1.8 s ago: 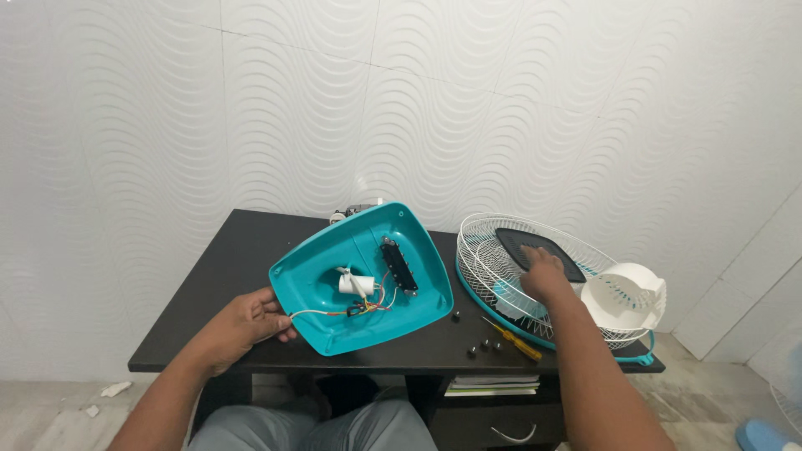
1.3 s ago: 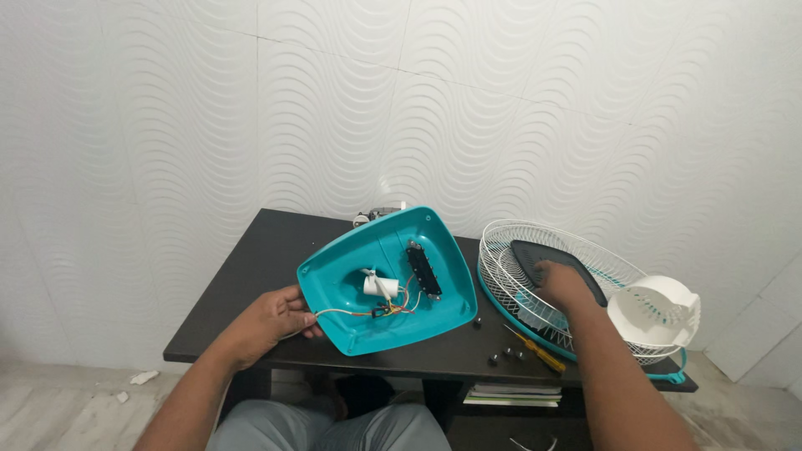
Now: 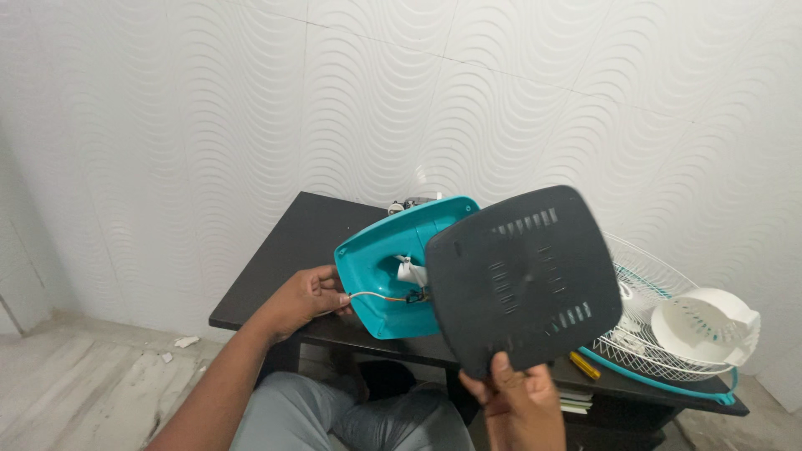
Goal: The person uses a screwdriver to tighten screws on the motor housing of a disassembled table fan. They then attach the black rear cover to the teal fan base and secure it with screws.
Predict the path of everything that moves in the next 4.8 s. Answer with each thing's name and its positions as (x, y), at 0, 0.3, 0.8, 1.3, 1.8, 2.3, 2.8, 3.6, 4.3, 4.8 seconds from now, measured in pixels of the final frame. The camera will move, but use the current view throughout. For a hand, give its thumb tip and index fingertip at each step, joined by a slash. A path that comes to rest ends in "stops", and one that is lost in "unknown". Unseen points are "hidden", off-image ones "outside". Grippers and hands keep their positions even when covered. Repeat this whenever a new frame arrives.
teal fan base with motor: (399, 267) (401, 235) (424, 213) (486, 235) (490, 241) (494, 242) (409, 212) (408, 211) (414, 215) (419, 211)
black vented base cover: (524, 281) (434, 306) (420, 279) (412, 275) (412, 277) (418, 273) (414, 273) (412, 272) (421, 273) (420, 275)
left hand: (347, 300)/(359, 284) (348, 303)/(360, 272) (346, 310)/(355, 262) (359, 297)/(360, 281) (359, 299)/(360, 284) (366, 292)/(355, 260) (366, 290)/(329, 248) (367, 282)/(338, 233) (369, 266)/(350, 254) (397, 257)/(377, 228)
right hand: (502, 357)/(502, 337) (405, 366)/(406, 360) (389, 330)/(396, 363) (418, 327)/(388, 349) (454, 305)/(535, 279) (483, 295)/(519, 270) (477, 291)/(515, 264) (495, 281)/(505, 264) (499, 247)/(499, 255) (497, 239)/(499, 234)

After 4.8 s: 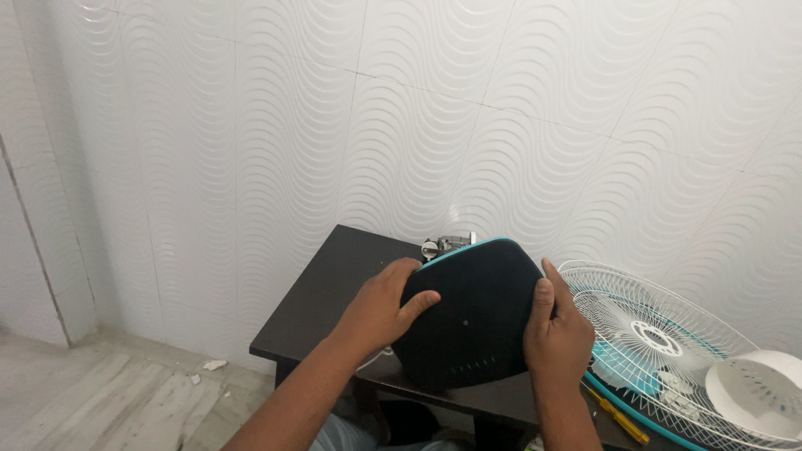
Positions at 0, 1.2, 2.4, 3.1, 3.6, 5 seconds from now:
black vented base cover: (469, 317) (446, 313) (443, 318) (450, 316) (458, 315) (485, 245)
left hand: (442, 295)/(421, 263) (423, 258)/(404, 228) (442, 265)/(424, 235) (450, 257)/(439, 237) (427, 292)/(416, 291) (414, 274)/(428, 289)
right hand: (543, 282)/(544, 275) (535, 282)/(506, 255) (523, 263)/(501, 281) (481, 265)/(503, 258) (499, 260)/(516, 264) (462, 328)/(531, 290)

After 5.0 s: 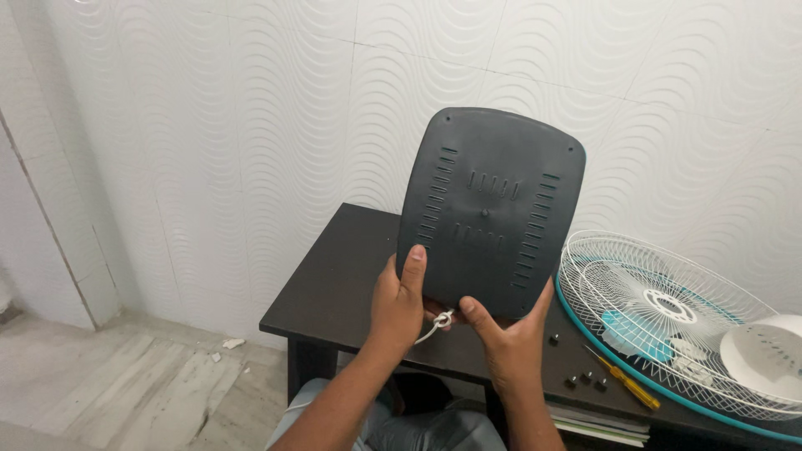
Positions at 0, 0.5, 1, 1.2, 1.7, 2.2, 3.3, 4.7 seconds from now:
black vented base cover: (487, 214) (489, 217) (461, 234) (456, 238) (448, 239) (443, 252) (474, 291) (466, 292)
left hand: (415, 247)/(430, 262) (398, 226)/(427, 243) (398, 159)/(391, 132) (403, 164)/(400, 148) (388, 164)/(386, 155) (387, 171)/(382, 166) (438, 206)/(437, 193) (429, 203)/(427, 192)
right hand: (466, 299)/(537, 259) (481, 304)/(532, 272) (475, 320)/(534, 274) (473, 321)/(518, 278) (492, 299)/(495, 289) (497, 303)/(505, 283) (509, 283)/(540, 278) (532, 232)/(542, 224)

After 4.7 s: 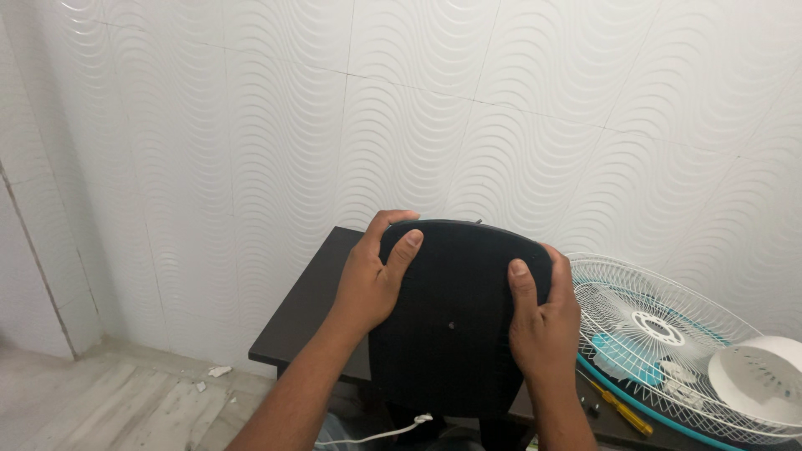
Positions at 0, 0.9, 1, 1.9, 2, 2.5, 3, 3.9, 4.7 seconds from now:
teal fan base with motor: hidden (465, 253) (463, 255) (453, 244) (454, 244) (462, 236) (460, 238) (461, 240) (434, 244)
black vented base cover: (455, 321) (453, 335) (451, 335) (445, 324) (444, 324) (454, 316) (453, 317) (458, 317) (465, 306)
left hand: (418, 233)/(416, 221) (435, 263)/(434, 246) (436, 265)/(434, 248) (440, 280)/(420, 242) (440, 279)/(419, 242) (455, 273)/(438, 237) (457, 270)/(440, 233) (443, 277)/(422, 252) (435, 279)/(398, 295)
right hand: (519, 261)/(529, 252) (483, 314)/(527, 273) (481, 312)/(521, 274) (480, 326)/(502, 298) (467, 363)/(499, 314) (459, 383)/(498, 326) (458, 378)/(493, 328) (424, 377)/(516, 340) (448, 385)/(491, 352)

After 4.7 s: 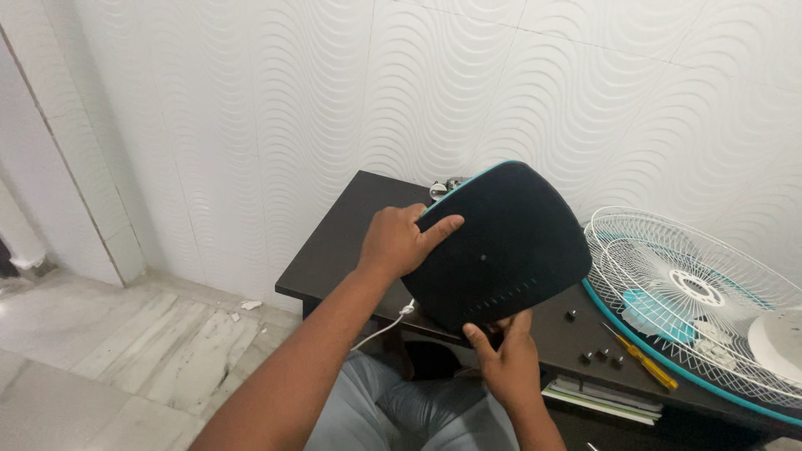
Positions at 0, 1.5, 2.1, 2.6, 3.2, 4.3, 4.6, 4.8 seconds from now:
teal fan base with motor: (461, 187) (490, 204) (489, 204) (480, 217) stops
black vented base cover: (490, 251) (486, 269) (490, 269) (489, 280) (482, 277) stops
black rubber foot with screw: (618, 361) (618, 361) (618, 361) (618, 361) (618, 361) (647, 348) (651, 341) (647, 337)
left hand: (461, 220)/(422, 237) (486, 240)/(435, 227) (492, 238)/(443, 229) (557, 251)/(554, 215) (551, 252)/(543, 220) stops
right hand: (468, 326)/(513, 298) (538, 278)/(571, 266) (541, 230)/(564, 217) (573, 247)/(571, 240) (624, 362)/(627, 342) (641, 349)/(642, 347) (657, 347)/(649, 336) (653, 349)/(645, 339)

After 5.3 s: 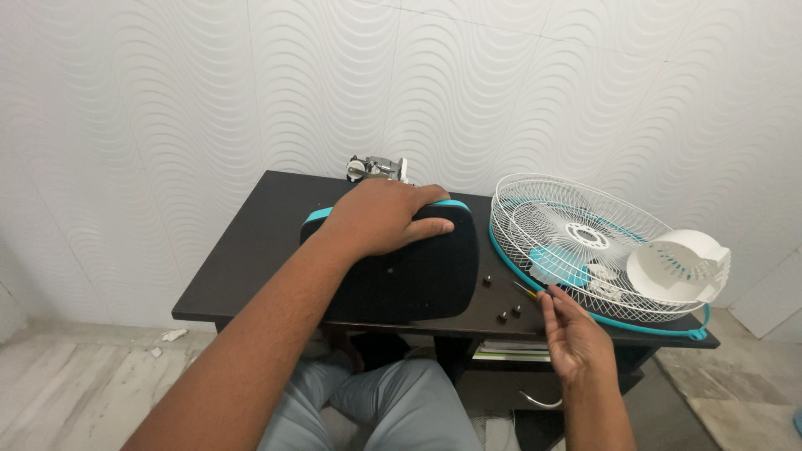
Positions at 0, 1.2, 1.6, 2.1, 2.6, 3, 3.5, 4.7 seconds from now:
black rubber foot with screw: (549, 291) (547, 291) (500, 280) (463, 234) (462, 233) (461, 231) (462, 234) (466, 238)
right hand: (558, 295)/(549, 290) (554, 285)/(545, 285) (510, 282)/(503, 274) (465, 240)/(470, 231) (467, 240)/(470, 233) (464, 239)/(469, 231) (464, 239)/(468, 215) (519, 260)/(523, 250)

